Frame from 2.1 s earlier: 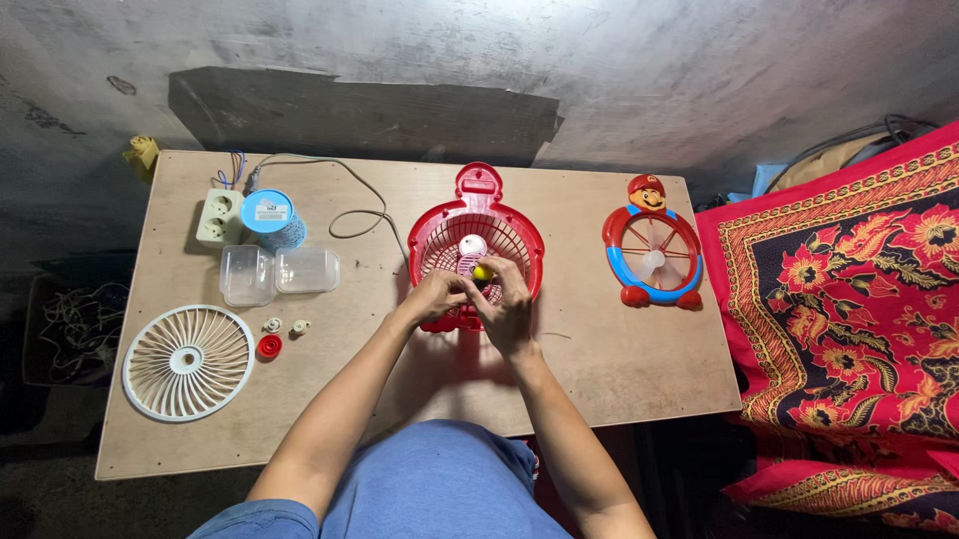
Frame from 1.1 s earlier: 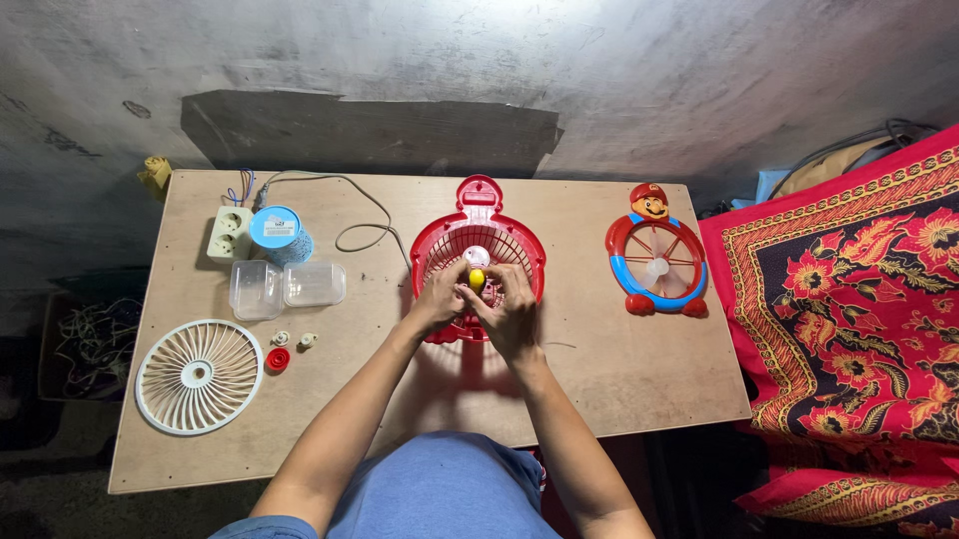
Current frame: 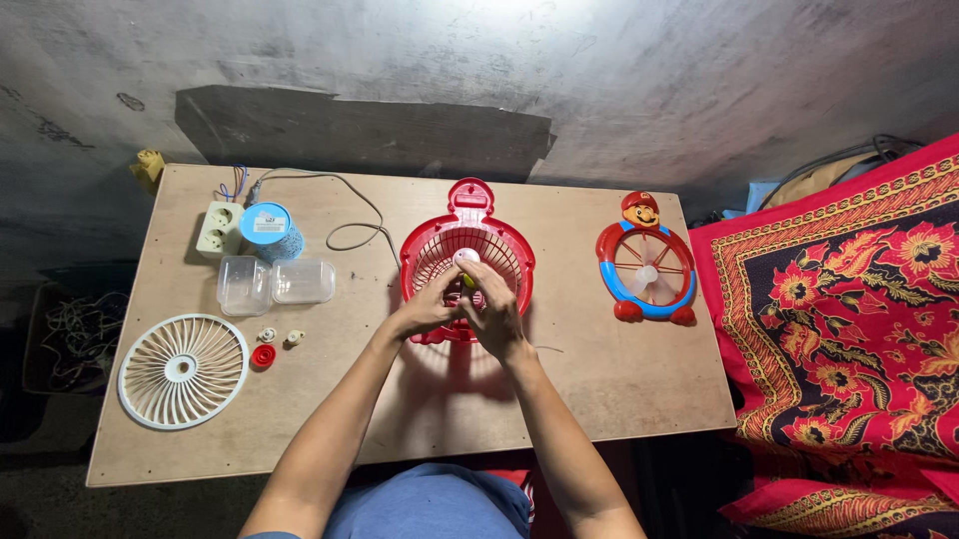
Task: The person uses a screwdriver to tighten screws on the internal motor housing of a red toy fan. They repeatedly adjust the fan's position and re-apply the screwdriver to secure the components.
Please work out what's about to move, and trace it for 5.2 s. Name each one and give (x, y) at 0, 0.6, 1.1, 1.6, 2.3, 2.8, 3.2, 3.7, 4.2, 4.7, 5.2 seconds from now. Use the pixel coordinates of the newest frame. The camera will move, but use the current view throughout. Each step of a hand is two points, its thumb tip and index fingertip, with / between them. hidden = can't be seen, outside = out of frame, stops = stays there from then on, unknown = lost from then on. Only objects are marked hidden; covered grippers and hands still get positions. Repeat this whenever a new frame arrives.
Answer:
left hand: (473, 310)/(470, 266) (467, 291)/(468, 269) (457, 299)/(462, 281) (461, 304)/(469, 287) (463, 302)/(470, 291) (466, 305)/(471, 267) (462, 299)/(471, 284) (467, 298)/(473, 285) (470, 307)/(474, 262) (464, 292)/(463, 275) (465, 297)/(474, 281)

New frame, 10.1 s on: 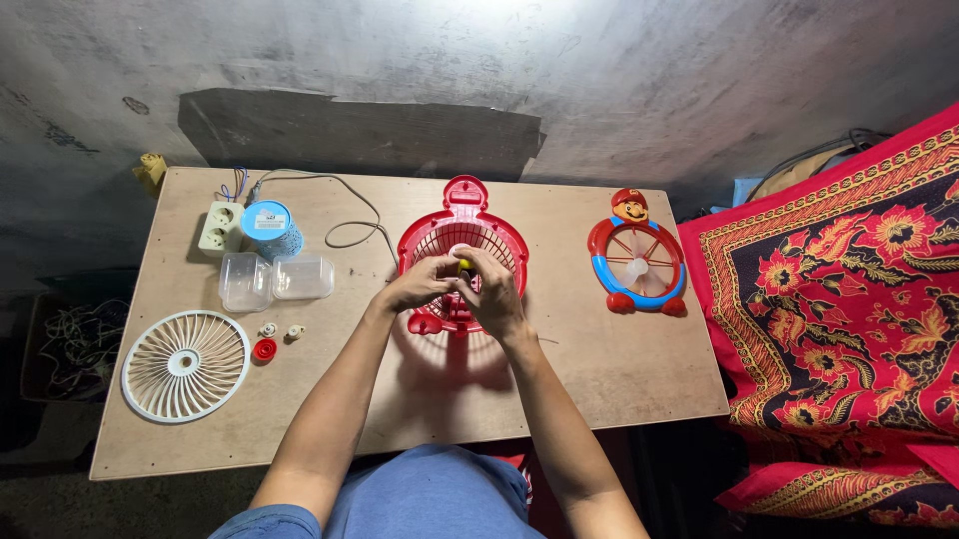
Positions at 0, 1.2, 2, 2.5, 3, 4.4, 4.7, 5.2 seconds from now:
yellow and black screwdriver: (465, 265) (467, 263) (511, 274) (558, 267) (547, 286) (556, 296) stops
left hand: (464, 285)/(474, 273) (466, 291)/(469, 262) (491, 271)/(494, 262) (541, 275)/(550, 241) (538, 292)/(534, 256) (443, 257)/(451, 269) (441, 258)/(455, 268) (451, 270)/(446, 261)
right hand: (456, 279)/(458, 253) (457, 265)/(467, 250) (522, 274)/(528, 238) (564, 288)/(572, 274) (550, 306)/(559, 291) (444, 304)/(472, 260) stops

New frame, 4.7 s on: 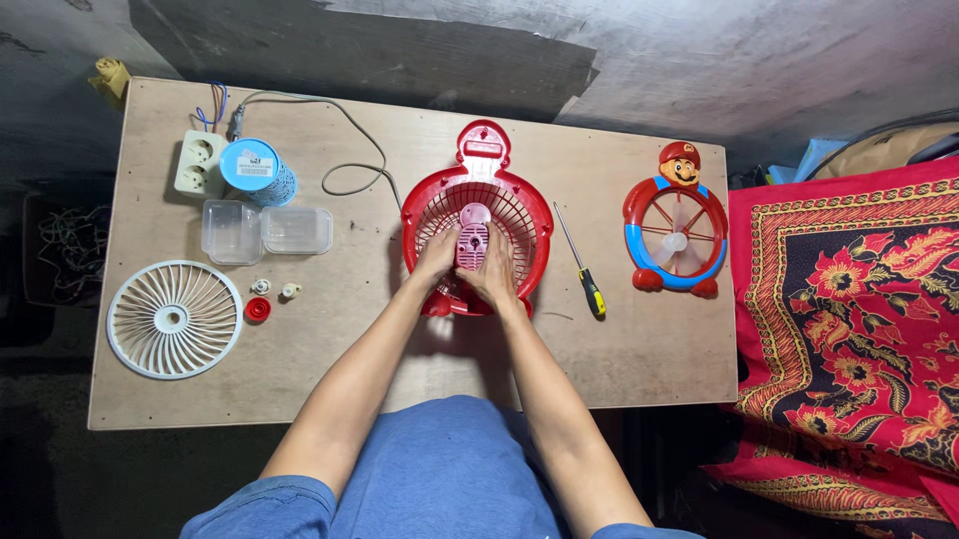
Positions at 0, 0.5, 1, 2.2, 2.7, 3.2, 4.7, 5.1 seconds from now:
red slotted motor cover: (472, 238) (475, 239) (517, 221) (622, 210) stops
left hand: (460, 220)/(475, 230) (471, 233)/(465, 220) (503, 219)/(493, 201) (606, 213)/(594, 211) (614, 218)/(596, 209) (580, 222)/(564, 200) (412, 252)/(415, 235) (414, 248)/(414, 240)
right hand: (460, 273)/(493, 223) (457, 274)/(495, 221) (494, 258)/(553, 207) (607, 236)/(642, 201) (607, 233)/(630, 206) (543, 247)/(542, 247) (462, 251)/(463, 242) (458, 249)/(460, 239)

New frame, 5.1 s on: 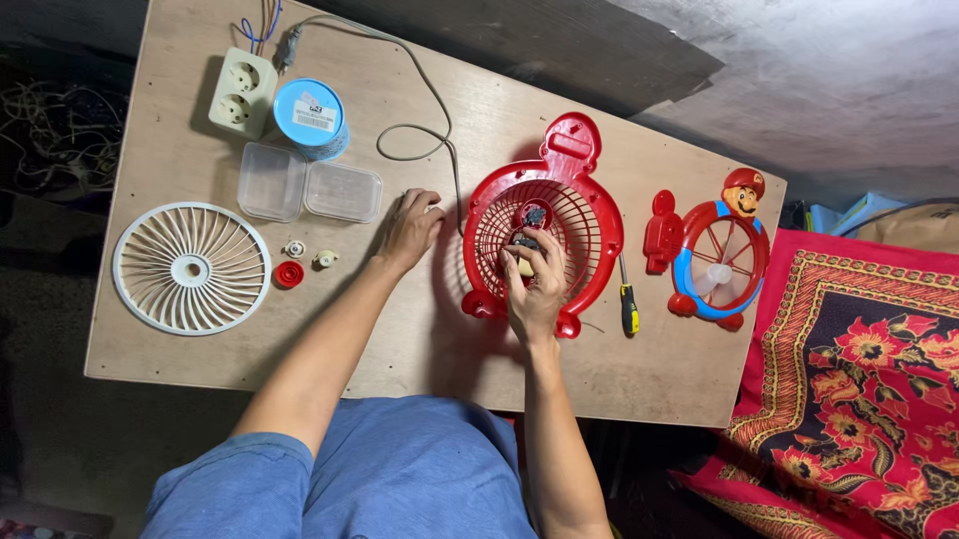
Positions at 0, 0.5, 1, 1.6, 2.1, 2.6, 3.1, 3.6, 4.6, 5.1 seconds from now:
red fan housing with grille and motor: (542, 241) (542, 241) (542, 241) (542, 241) (532, 266) (559, 287) stops
left hand: (441, 224)/(442, 216) (329, 149)/(324, 143) (323, 159)/(307, 136) (474, 178)/(456, 142) (483, 213)/(482, 172) (505, 224)/(484, 188) (524, 198)/(500, 166) (519, 191)/(497, 160) (382, 188)/(353, 149) (346, 183)/(319, 142)
right hand: (507, 255)/(512, 245) (398, 174)/(400, 167) (346, 159)/(348, 150) (552, 181)/(574, 155) (595, 237)/(599, 201) (601, 214)/(612, 193) (552, 128)/(551, 112) (533, 130)/(533, 125) (413, 144)/(418, 140) (354, 119)/(355, 110)

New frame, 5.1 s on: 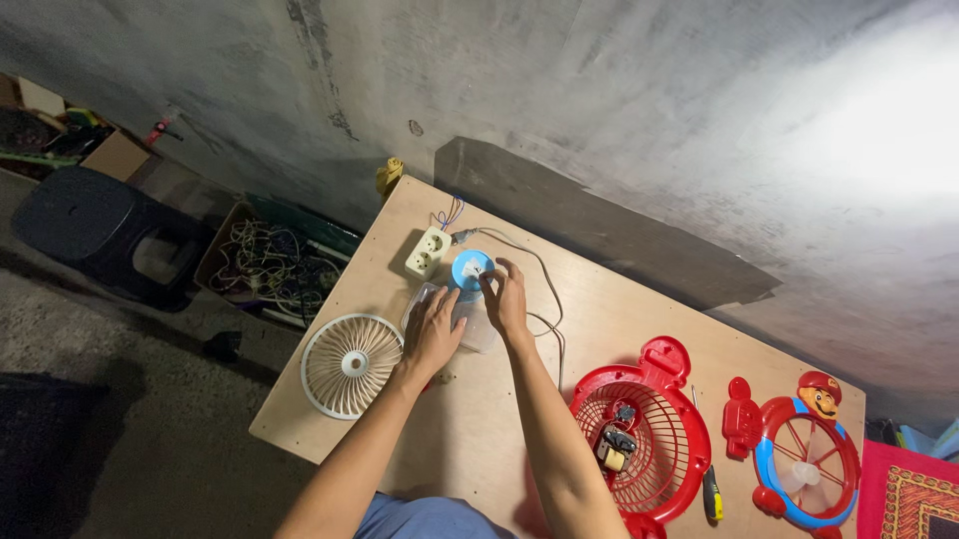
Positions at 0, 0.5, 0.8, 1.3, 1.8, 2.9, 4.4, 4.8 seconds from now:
red fan housing with grille and motor: (638, 443) (638, 443) (597, 447) (602, 411) (617, 394) (622, 388) stops
red slotted motor cover: (740, 419) (740, 419) (740, 419) (740, 419) (740, 419) (716, 402) (579, 375) (578, 375)
left hand: (462, 321)/(453, 289) (522, 353)/(518, 322) (557, 397)/(540, 353) (540, 363)/(536, 330) (565, 356)/(561, 314) (688, 389)/(665, 365) (566, 376)/(562, 360) (565, 376)/(564, 363)
right hand: (481, 279)/(483, 274) (593, 336)/(606, 323) (635, 409)/(676, 395) (640, 395)/(659, 373) (647, 374)/(671, 356) (691, 416)/(740, 405) (592, 390)/(597, 375) (590, 389)/(596, 377)

